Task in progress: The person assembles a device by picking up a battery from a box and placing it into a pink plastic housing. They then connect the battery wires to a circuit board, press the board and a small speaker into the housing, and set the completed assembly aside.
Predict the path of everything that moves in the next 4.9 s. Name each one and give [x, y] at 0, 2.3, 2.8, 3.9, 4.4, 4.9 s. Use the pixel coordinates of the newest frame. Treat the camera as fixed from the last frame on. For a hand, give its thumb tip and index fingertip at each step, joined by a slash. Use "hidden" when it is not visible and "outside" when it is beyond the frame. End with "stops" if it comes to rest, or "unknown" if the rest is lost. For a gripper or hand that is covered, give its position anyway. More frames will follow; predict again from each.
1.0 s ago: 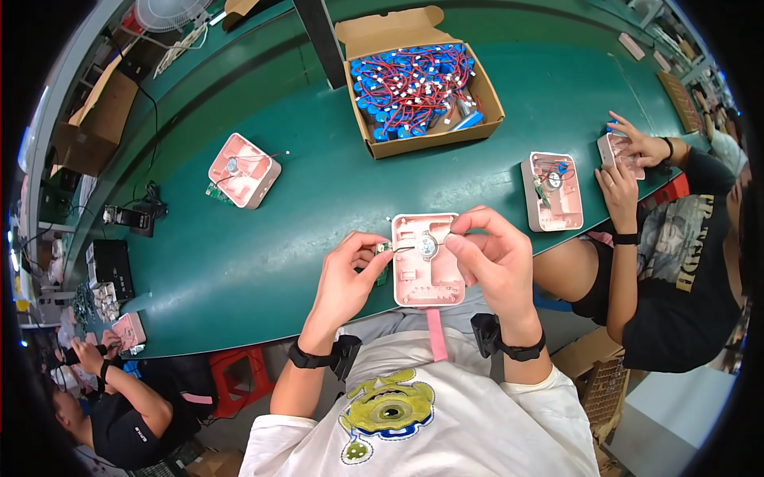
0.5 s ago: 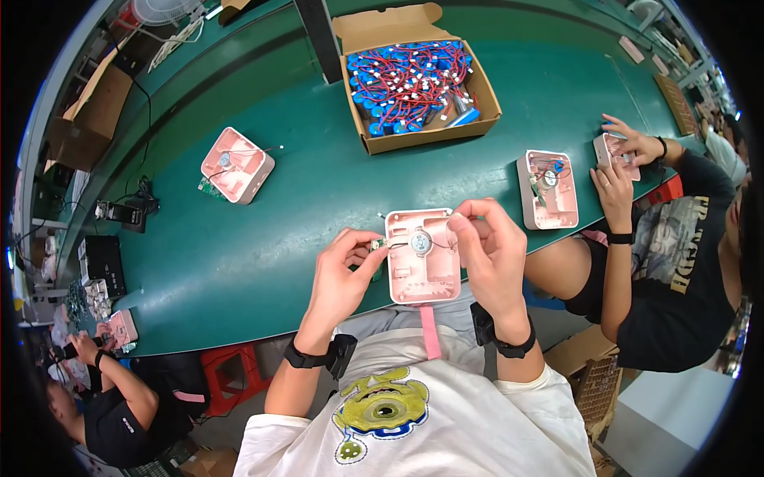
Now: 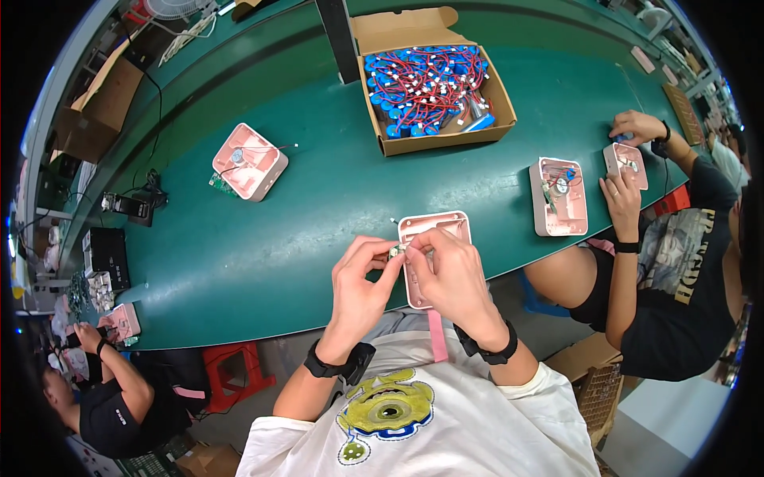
blue battery with wires: hidden [474, 106] [486, 104] [415, 232] [408, 233] [409, 228]
right hand: [414, 252]/[417, 248] [523, 70]/[516, 65] [539, 60]/[529, 50] [425, 236]/[422, 226] [415, 259]/[415, 253] [409, 263]/[412, 258]

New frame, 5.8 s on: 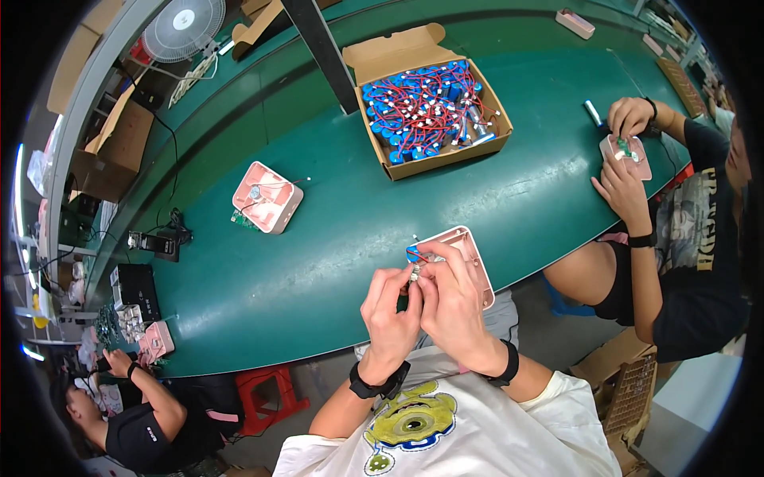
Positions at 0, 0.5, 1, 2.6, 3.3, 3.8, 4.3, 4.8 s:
pink plastic housing with speaker: [461, 262] [470, 263] [541, 200] stops
pink plastic housing with speaker: [266, 198] [266, 198] [276, 209] [413, 258] [422, 272] stops
small green circuit board: [413, 277] [476, 247] [536, 216] stops
small green circuit board: [241, 219] [241, 219] [241, 219] [385, 250] [382, 259] [379, 259] [376, 256] [388, 253]
blue battery with wires: [413, 254] [518, 181] stops
left hand: [413, 284]/[412, 266] [414, 293]/[411, 269] [293, 237]/[291, 226] [395, 255]/[387, 240] [400, 265]/[396, 254] [396, 264]/[393, 255] [395, 259]/[396, 246] [403, 254]/[403, 240]
right hand: [424, 282]/[424, 275] [450, 307]/[436, 270] [494, 284]/[503, 257] [475, 284]/[458, 276] [449, 234]/[438, 229] [433, 247]/[435, 244] [408, 256]/[414, 250] [414, 251]/[420, 246]

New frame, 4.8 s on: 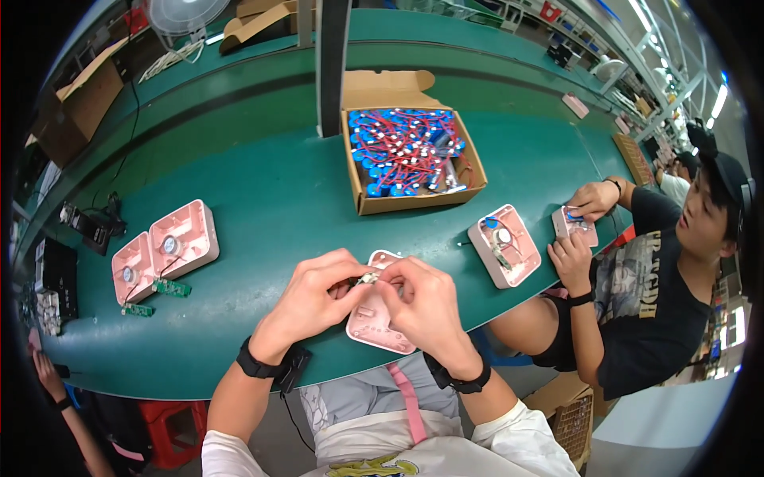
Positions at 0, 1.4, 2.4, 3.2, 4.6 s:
small green circuit board: [366, 279] [357, 282] [346, 301] [361, 274] hidden
blue battery with wires: hidden [430, 146] [398, 263] hidden [512, 210]
left hand: [367, 285]/[370, 269] [357, 292]/[358, 281] [347, 314]/[360, 300] [354, 289]/[346, 281] [343, 313]/[349, 298]
right hand: [380, 282]/[387, 277] [446, 170]/[447, 168] [429, 211]/[419, 195] [368, 285]/[373, 279] [352, 352]/[351, 309]

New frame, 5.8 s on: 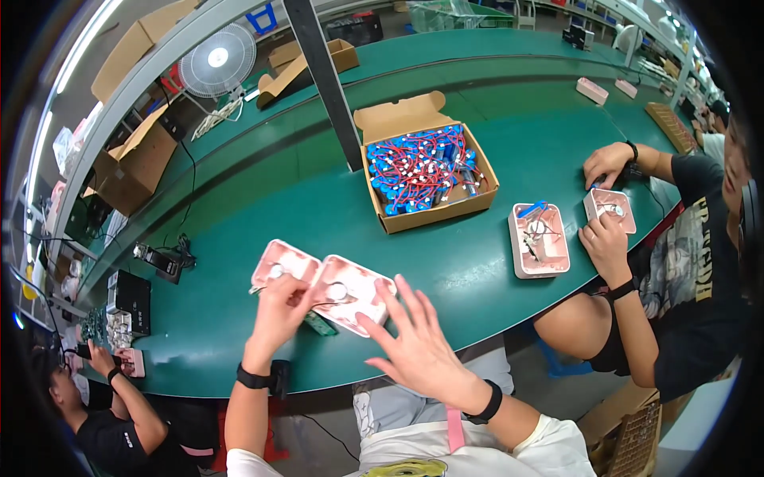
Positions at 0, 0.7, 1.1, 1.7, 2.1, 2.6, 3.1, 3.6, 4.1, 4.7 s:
pink plastic housing with speaker: [351, 295] [384, 315] [396, 322] [403, 317] stops
small green circuit board: [316, 322] [345, 282] [370, 282] [375, 284] [378, 285] [382, 288] [374, 292] stops
blue battery with wires: hidden hidden hidden hidden hidden hidden hidden hidden [449, 198] [417, 209]
left hand: [308, 289]/[304, 290] [343, 294]/[344, 282] [377, 290]/[373, 274] [375, 292]/[375, 279] [378, 293]/[376, 281] [379, 296]/[376, 286] [371, 298]/[368, 290] [377, 291]/[373, 281] [377, 291]/[373, 280] [377, 297]/[373, 286]
right hand: [380, 347]/[379, 315] [381, 313]/[369, 298] [408, 292]/[402, 286] [418, 274]/[410, 269] [395, 290]/[396, 288] [389, 291]/[396, 289] [385, 291]/[388, 291] [453, 218]/[451, 210] [472, 184]/[474, 180] [470, 168]/[465, 167]

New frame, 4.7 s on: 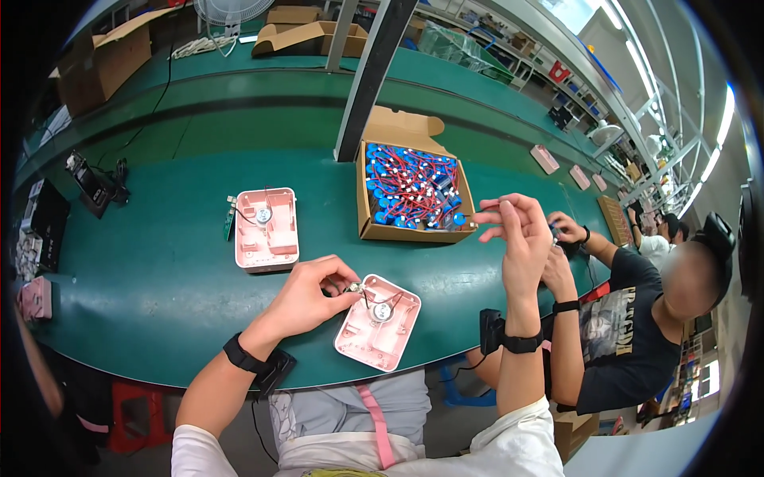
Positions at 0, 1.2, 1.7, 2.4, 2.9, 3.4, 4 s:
pink plastic housing with speaker: [377, 322] [377, 322] [377, 322] [377, 322] [377, 322] [443, 315] [473, 274]
pink plastic housing with speaker: [266, 229] [266, 229] [266, 229] [266, 229] [266, 229] [266, 229] [283, 246]
small green circuit board: [353, 287] [356, 287] [352, 285] [356, 286] [350, 288] [472, 287] [491, 251]
small green circuit board: [229, 223] [229, 223] [229, 223] [229, 223] [229, 223] [229, 223] [244, 227]
blue battery with wires: [454, 221] [389, 290] [385, 296] hidden hidden [481, 301] [502, 277]
left hand: [358, 299]/[354, 285] [358, 299]/[354, 286] [355, 297]/[349, 284] [354, 293]/[346, 286] [349, 295]/[346, 287] [323, 256]/[323, 251] [260, 236]/[251, 220]
right hand: [507, 201]/[498, 197] [404, 280]/[407, 265] [408, 267]/[407, 262] [368, 291]/[373, 294] [367, 287]/[372, 289] [483, 278]/[485, 279] [398, 305]/[404, 287]

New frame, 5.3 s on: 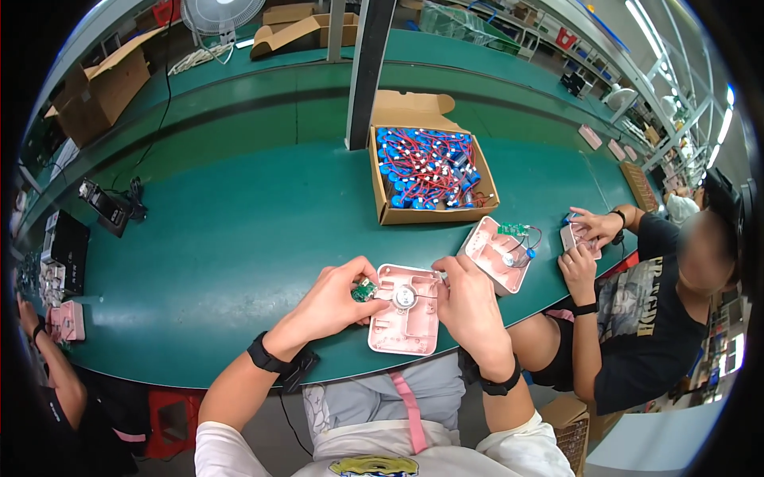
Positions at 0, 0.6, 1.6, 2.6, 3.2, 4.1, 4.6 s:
small green circuit board: [363, 290] [362, 294] [365, 283] [379, 285] [373, 274] [368, 307] [371, 296]
blue battery with wires: hidden hidden hidden hidden [472, 182] [412, 276] [403, 285]
left hand: [387, 303]/[374, 287] [385, 307]/[373, 290] [373, 290]/[377, 281] [381, 289]/[385, 277] [376, 282]/[380, 268] [368, 314]/[376, 302] [374, 304]/[376, 291]
right hand: [441, 283]/[439, 267] [436, 265]/[434, 258] [397, 295]/[398, 293] [396, 283]/[397, 283] [496, 194]/[492, 186] [485, 215]/[475, 220] [431, 260]/[426, 258]

